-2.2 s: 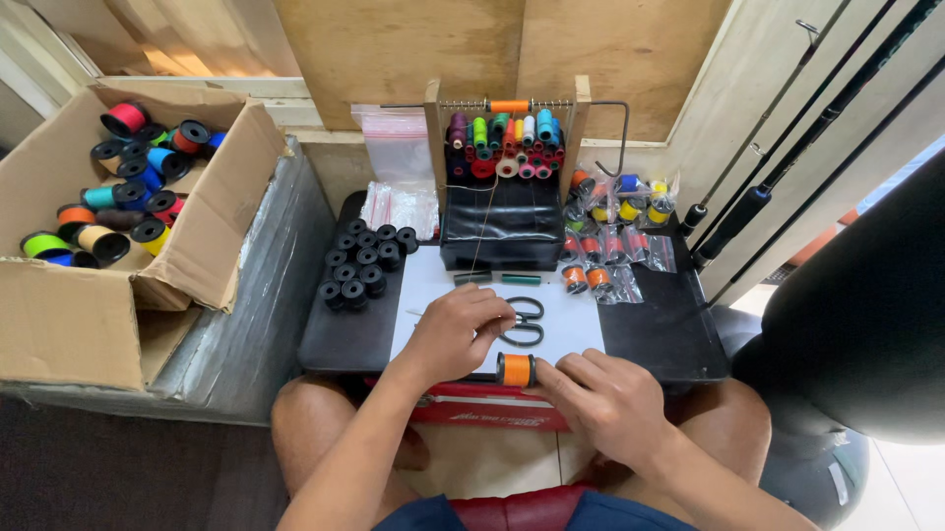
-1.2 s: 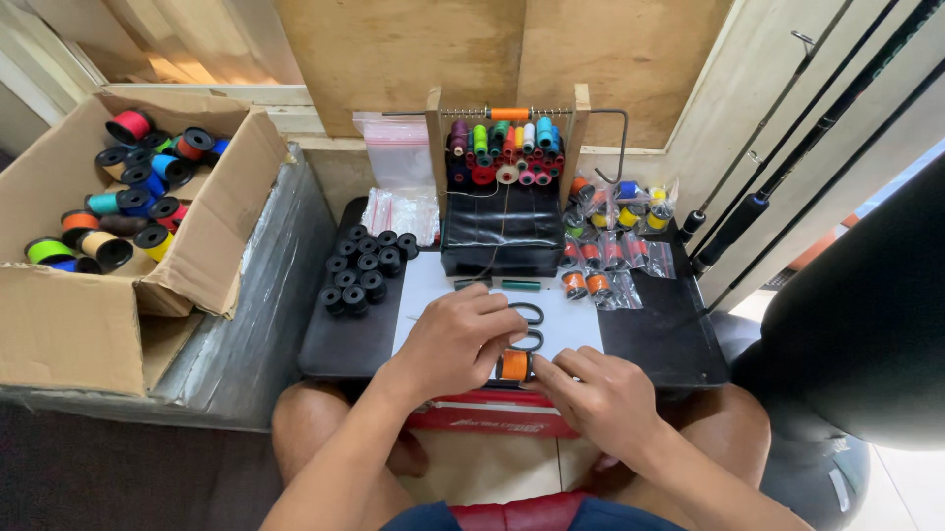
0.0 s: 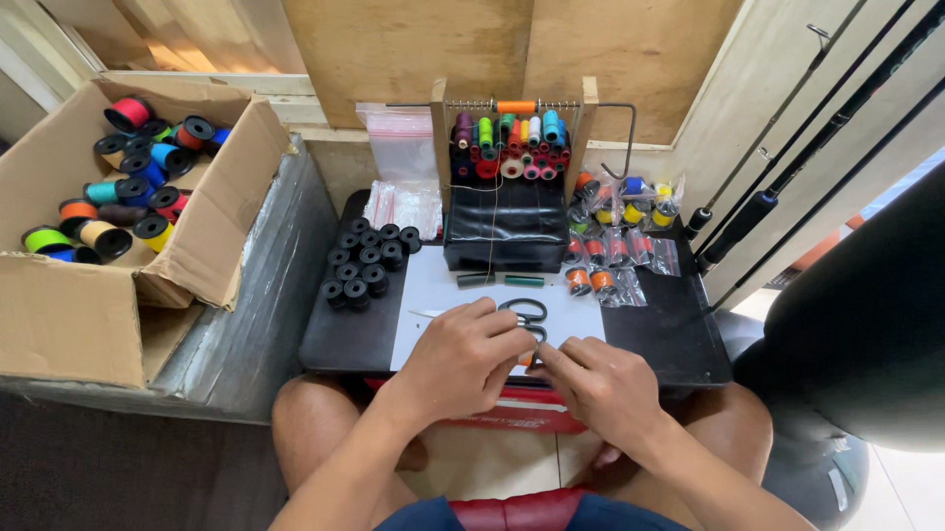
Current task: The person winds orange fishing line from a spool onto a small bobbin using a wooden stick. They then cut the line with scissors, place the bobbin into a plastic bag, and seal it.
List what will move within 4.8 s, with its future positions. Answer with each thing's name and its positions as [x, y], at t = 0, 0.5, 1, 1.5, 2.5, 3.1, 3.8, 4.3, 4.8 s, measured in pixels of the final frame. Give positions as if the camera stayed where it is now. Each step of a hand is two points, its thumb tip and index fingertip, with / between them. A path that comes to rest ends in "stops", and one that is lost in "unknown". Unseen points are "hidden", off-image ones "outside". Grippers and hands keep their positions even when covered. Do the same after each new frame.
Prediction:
small black bobbin with orange line: [529, 355] [523, 369] [532, 336] [522, 354] [526, 343] [523, 357] [521, 364] [531, 350] [534, 343]
left hand: [515, 344]/[517, 355] [515, 325]/[515, 331] [514, 380]/[517, 393] [512, 320]/[526, 330] [513, 371]/[515, 381] [527, 330]/[528, 339] [518, 314]/[523, 324] [511, 340]/[522, 341] [526, 361]/[520, 368]

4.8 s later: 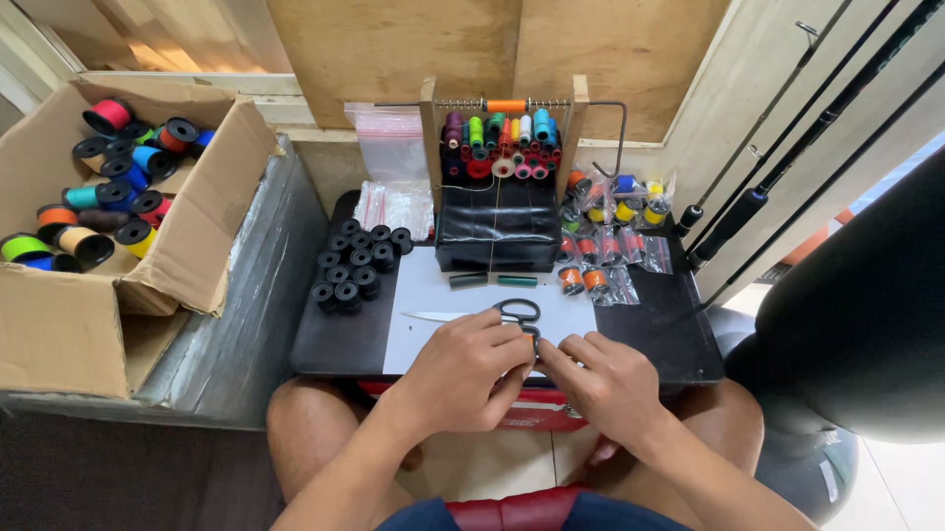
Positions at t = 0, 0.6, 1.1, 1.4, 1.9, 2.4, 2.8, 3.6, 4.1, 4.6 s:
small black bobbin with orange line: [529, 344] [519, 360] [523, 362] [540, 331] [527, 344] [530, 343] [521, 357] [514, 360] [523, 355] [535, 324]
left hand: [521, 363]/[514, 370] [529, 323]/[527, 331] [524, 311]/[516, 321] [527, 351]/[518, 354] [518, 354]/[518, 358] [520, 341]/[514, 351] [524, 328]/[523, 335] [529, 322]/[525, 330] [523, 314]/[515, 325] [522, 375]/[522, 376]
right hand: [541, 350]/[542, 346] [549, 365]/[542, 359] [556, 361]/[546, 360] [552, 348]/[565, 331] [533, 350]/[538, 341] [539, 356]/[546, 344] [537, 366]/[542, 353] [542, 361]/[541, 360] [537, 369]/[546, 353] [552, 339]/[554, 327]

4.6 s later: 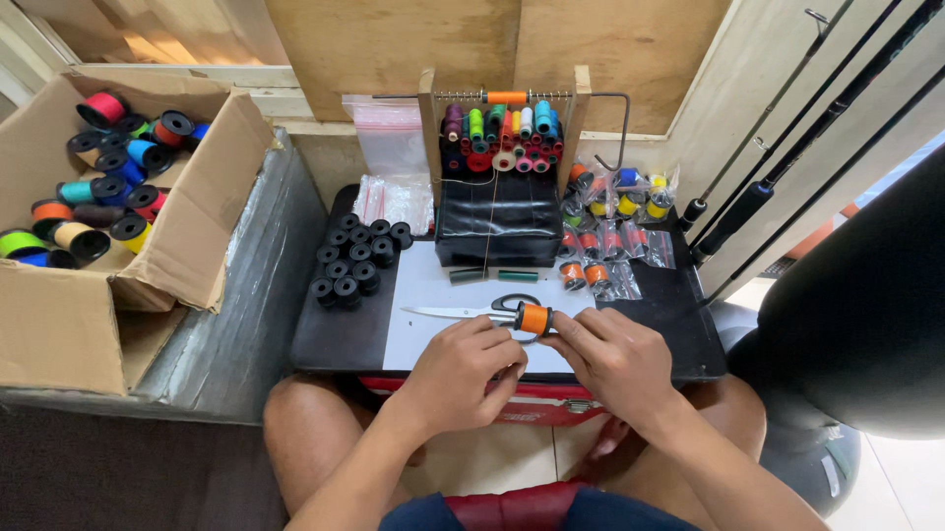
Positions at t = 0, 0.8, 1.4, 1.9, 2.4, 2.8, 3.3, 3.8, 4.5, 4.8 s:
small black bobbin with orange line: [534, 319] [516, 360] [525, 333] [517, 362] [535, 325] [525, 332] [515, 362] [528, 338] [524, 338] [515, 355]
left hand: [521, 370]/[520, 371] [502, 312]/[505, 315] [507, 362]/[504, 367] [511, 305]/[514, 312] [508, 359]/[514, 361] [516, 355]/[510, 361] [509, 298]/[512, 305] [500, 342]/[503, 339] [501, 342]/[502, 355] [511, 294]/[511, 303]
right hand: [551, 334]/[553, 322] [540, 367]/[541, 358] [536, 350]/[544, 332] [541, 370]/[542, 360] [548, 346]/[560, 328] [537, 348]/[543, 331] [537, 372]/[538, 362] [543, 355]/[554, 338] [534, 353]/[541, 334] [531, 367]/[541, 356]

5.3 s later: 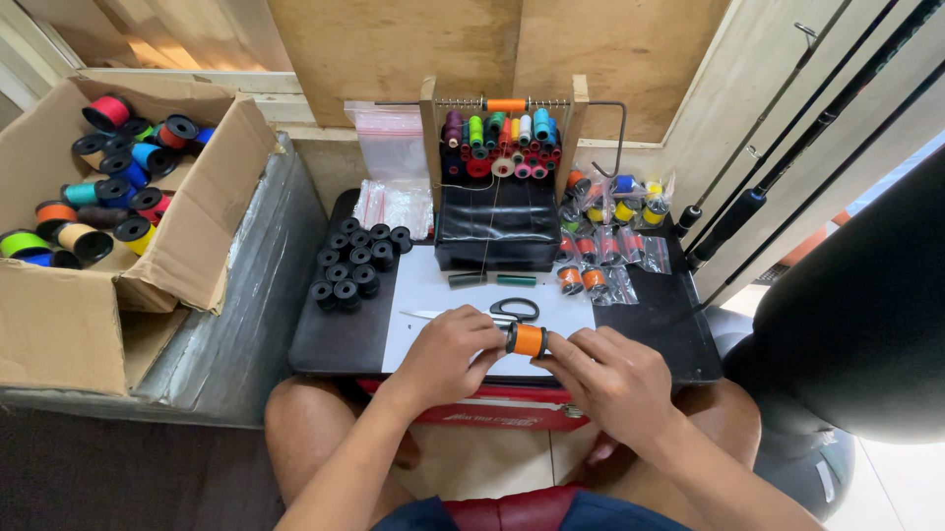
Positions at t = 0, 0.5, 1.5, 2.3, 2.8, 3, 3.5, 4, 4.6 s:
small black bobbin with orange line: [527, 341] [520, 340] [530, 328] [515, 355] [528, 335] [530, 326] [532, 323] [511, 360] [521, 354]
left hand: [502, 353]/[502, 350] [499, 339]/[493, 353] [489, 363]/[493, 368] [510, 297]/[508, 305] [496, 347]/[500, 345] [496, 369]/[495, 374] [502, 385]/[491, 388] [509, 297]/[505, 304] [492, 342]/[491, 346]
right hand: [541, 356]/[551, 341] [531, 355]/[540, 340] [542, 347]/[554, 333] [527, 370]/[538, 354] [541, 355]/[550, 337] [542, 344]/[551, 328] [543, 342]/[553, 324] [530, 370]/[537, 360] [536, 369]/[543, 354]

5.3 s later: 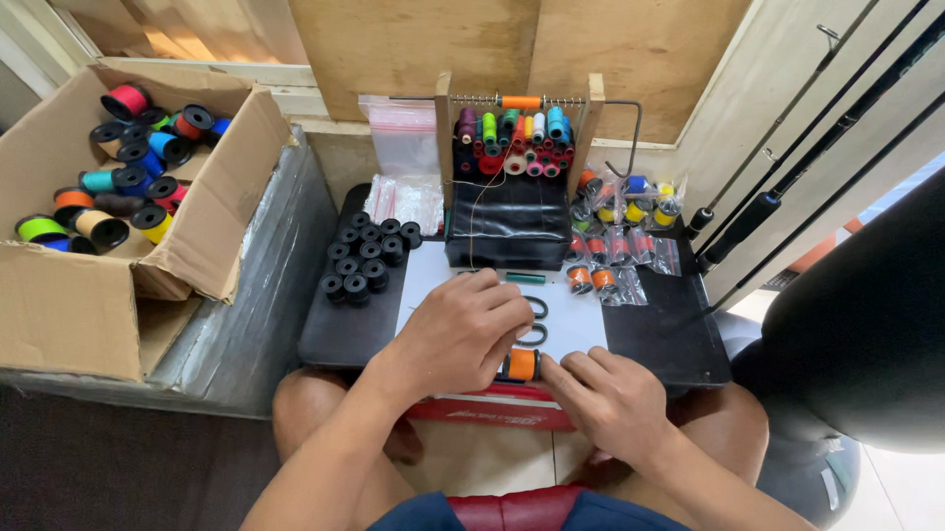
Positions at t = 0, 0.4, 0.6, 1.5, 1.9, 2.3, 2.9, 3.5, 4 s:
small black bobbin with orange line: [521, 364] [520, 372] [519, 374] [529, 341] [520, 357] [516, 364] [527, 351] stops
left hand: [526, 321]/[516, 328] [512, 308]/[508, 316] [503, 305]/[502, 314] [514, 348]/[503, 355] [517, 308]/[510, 312] [515, 304]/[510, 311] [512, 317]/[505, 325] [515, 346]/[511, 351] [515, 329]/[509, 334]
right hand: [555, 364]/[547, 364] [546, 383]/[544, 369] [546, 387]/[544, 370] [539, 353]/[546, 343] [544, 360]/[546, 358] [546, 361]/[540, 363] [542, 363]/[552, 355] [536, 357]/[543, 349] [550, 364]/[556, 351]

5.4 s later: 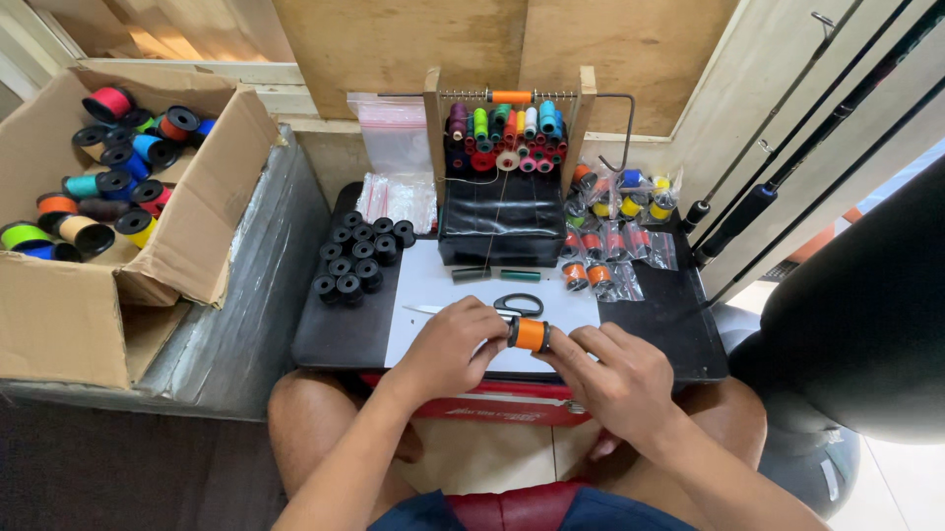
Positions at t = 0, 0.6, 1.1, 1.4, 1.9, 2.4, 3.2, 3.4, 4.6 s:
small black bobbin with orange line: [530, 335] [514, 346] [523, 340] [527, 326] [509, 358] [532, 325] [515, 354] [522, 333] [517, 344]
left hand: [501, 345]/[505, 342] [511, 318]/[513, 323] [500, 334]/[507, 330] [504, 377]/[504, 383] [511, 297]/[513, 303] [513, 367]/[514, 373] [504, 313]/[503, 317] [503, 351]/[501, 351] [494, 335]/[502, 331]
right hand: [542, 349]/[552, 334] [527, 356]/[536, 345] [537, 354]/[548, 342] [539, 344]/[550, 330] [528, 368]/[533, 358] [551, 343]/[550, 327] [529, 368]/[539, 356] [536, 348]/[544, 334] [530, 358]/[540, 345]

